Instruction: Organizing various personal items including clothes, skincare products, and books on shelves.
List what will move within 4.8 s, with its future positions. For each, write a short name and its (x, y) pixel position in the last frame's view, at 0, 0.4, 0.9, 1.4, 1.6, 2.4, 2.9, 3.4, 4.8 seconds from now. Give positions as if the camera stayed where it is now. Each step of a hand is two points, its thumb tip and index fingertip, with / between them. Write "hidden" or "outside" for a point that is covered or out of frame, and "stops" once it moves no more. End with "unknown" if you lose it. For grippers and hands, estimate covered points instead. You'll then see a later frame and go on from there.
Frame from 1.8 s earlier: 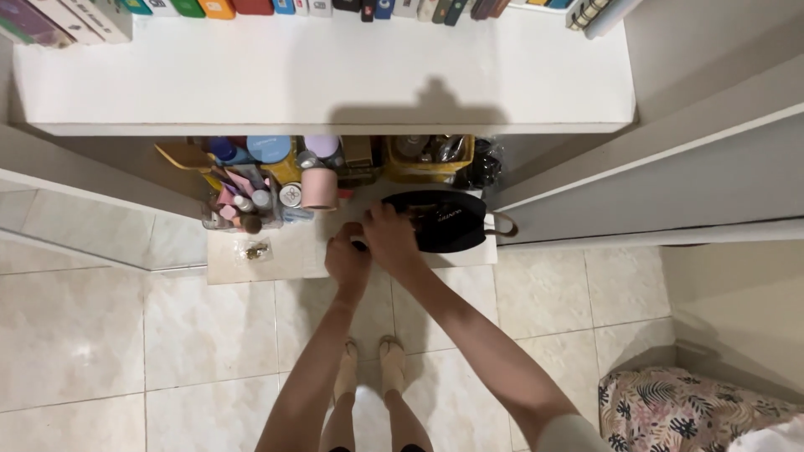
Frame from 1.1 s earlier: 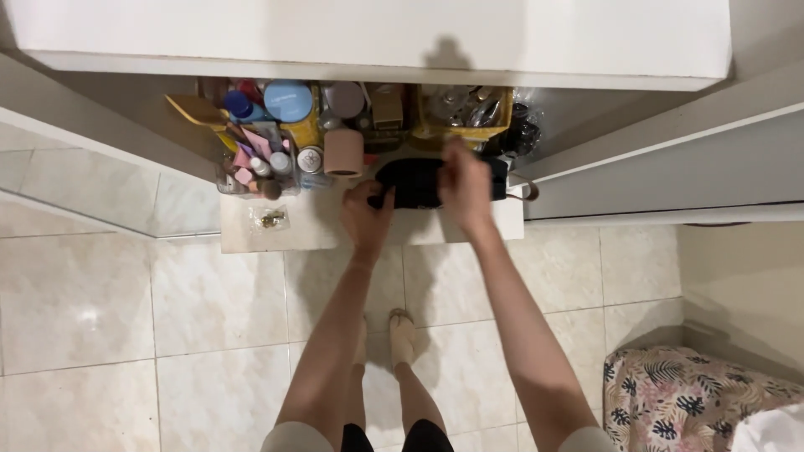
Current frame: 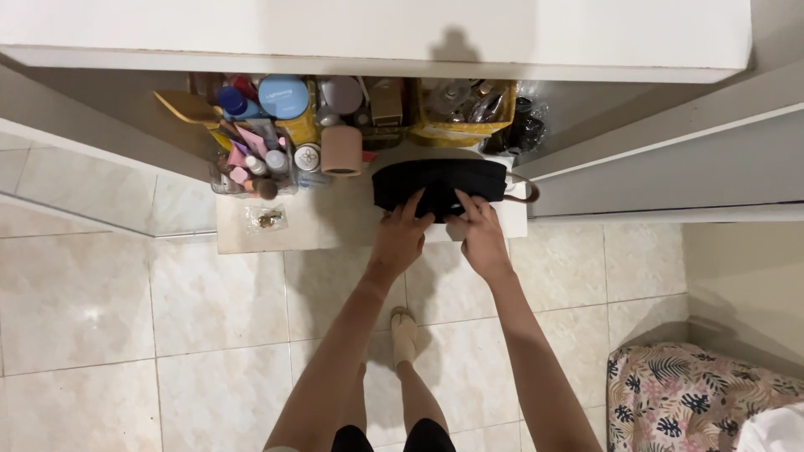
black zip pouch: (440, 185) (439, 186) (441, 186) (442, 184) (442, 182) (469, 192) (472, 167) (472, 162) hidden
small round black gadget with strap: hidden hidden hidden hidden (383, 225) (372, 274) (418, 241) (423, 249) outside
left hand: (417, 233)/(429, 218) (416, 225)/(418, 215) (480, 214)/(467, 208) (429, 207)/(427, 207) (395, 211)/(391, 208) (378, 252)/(367, 221) (432, 224)/(390, 171) (434, 234)/(401, 182) outside
right hand: (470, 240)/(447, 220) (490, 219)/(488, 201) (491, 203)/(501, 183) (503, 196)/(500, 183) (500, 196)/(498, 175) (462, 186)/(462, 190) (489, 163)/(513, 187) (502, 163)/(527, 180) outside

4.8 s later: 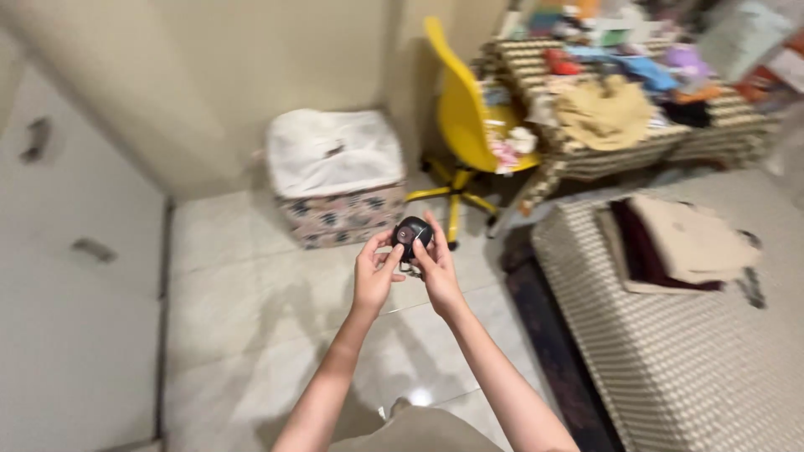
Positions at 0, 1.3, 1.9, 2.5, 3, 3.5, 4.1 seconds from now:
small round black gadget with strap: (412, 236) (658, 31) outside (635, 2) (633, 9) outside outside
light blue snack packs: (590, 54) (590, 54) (590, 54) (590, 54) (590, 54) (590, 54) (568, 48)
left hand: (401, 247)/(396, 231) (620, 76)/(613, 63) (607, 86)/(608, 74) (581, 111)/(573, 101) (583, 109)/(574, 101) (580, 111)/(575, 99) (573, 66)/(572, 62)
right hand: (416, 240)/(422, 218) (643, 57)/(644, 57) (657, 14)/(662, 16) (625, 19)/(635, 18) (622, 27)/(630, 23) (617, 42)/(615, 32) (564, 72)/(569, 59)

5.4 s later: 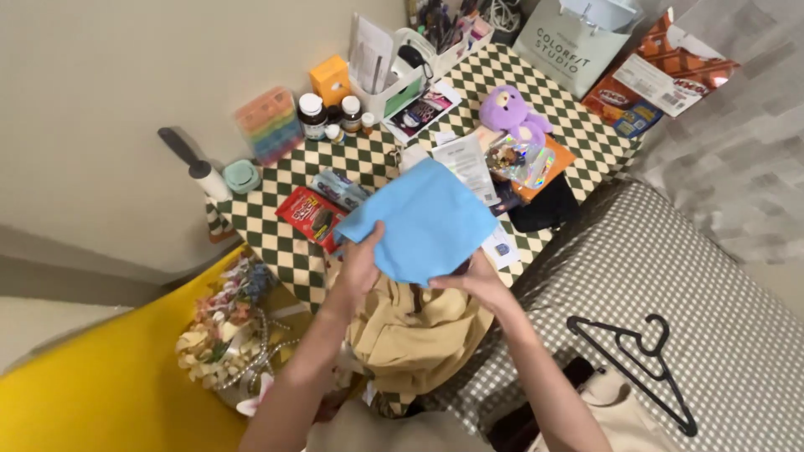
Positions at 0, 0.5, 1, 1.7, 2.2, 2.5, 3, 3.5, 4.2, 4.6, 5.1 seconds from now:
purple scrunchie: (460, 267) (435, 212) (387, 275) outside outside outside outside outside outside outside hidden
blue fabric bag: (421, 223) (371, 239) (353, 234) stops
left hand: (382, 223)/(382, 213) (345, 242)/(333, 225) (347, 265)/(356, 236) outside outside outside outside outside outside outside outside
right hand: (432, 282)/(439, 241) (440, 219)/(443, 191) (416, 266)/(428, 235) outside outside outside outside outside outside outside outside

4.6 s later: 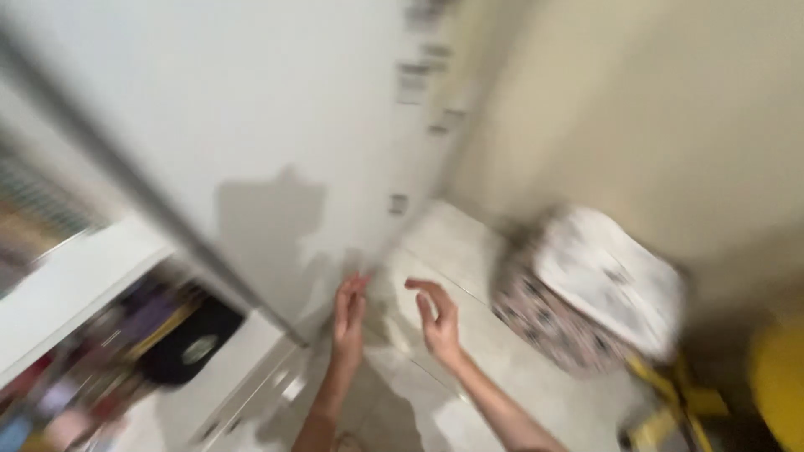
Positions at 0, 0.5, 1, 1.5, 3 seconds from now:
left hand: (361, 297)/(361, 278) outside outside outside outside
right hand: (420, 294)/(413, 284) outside outside outside outside

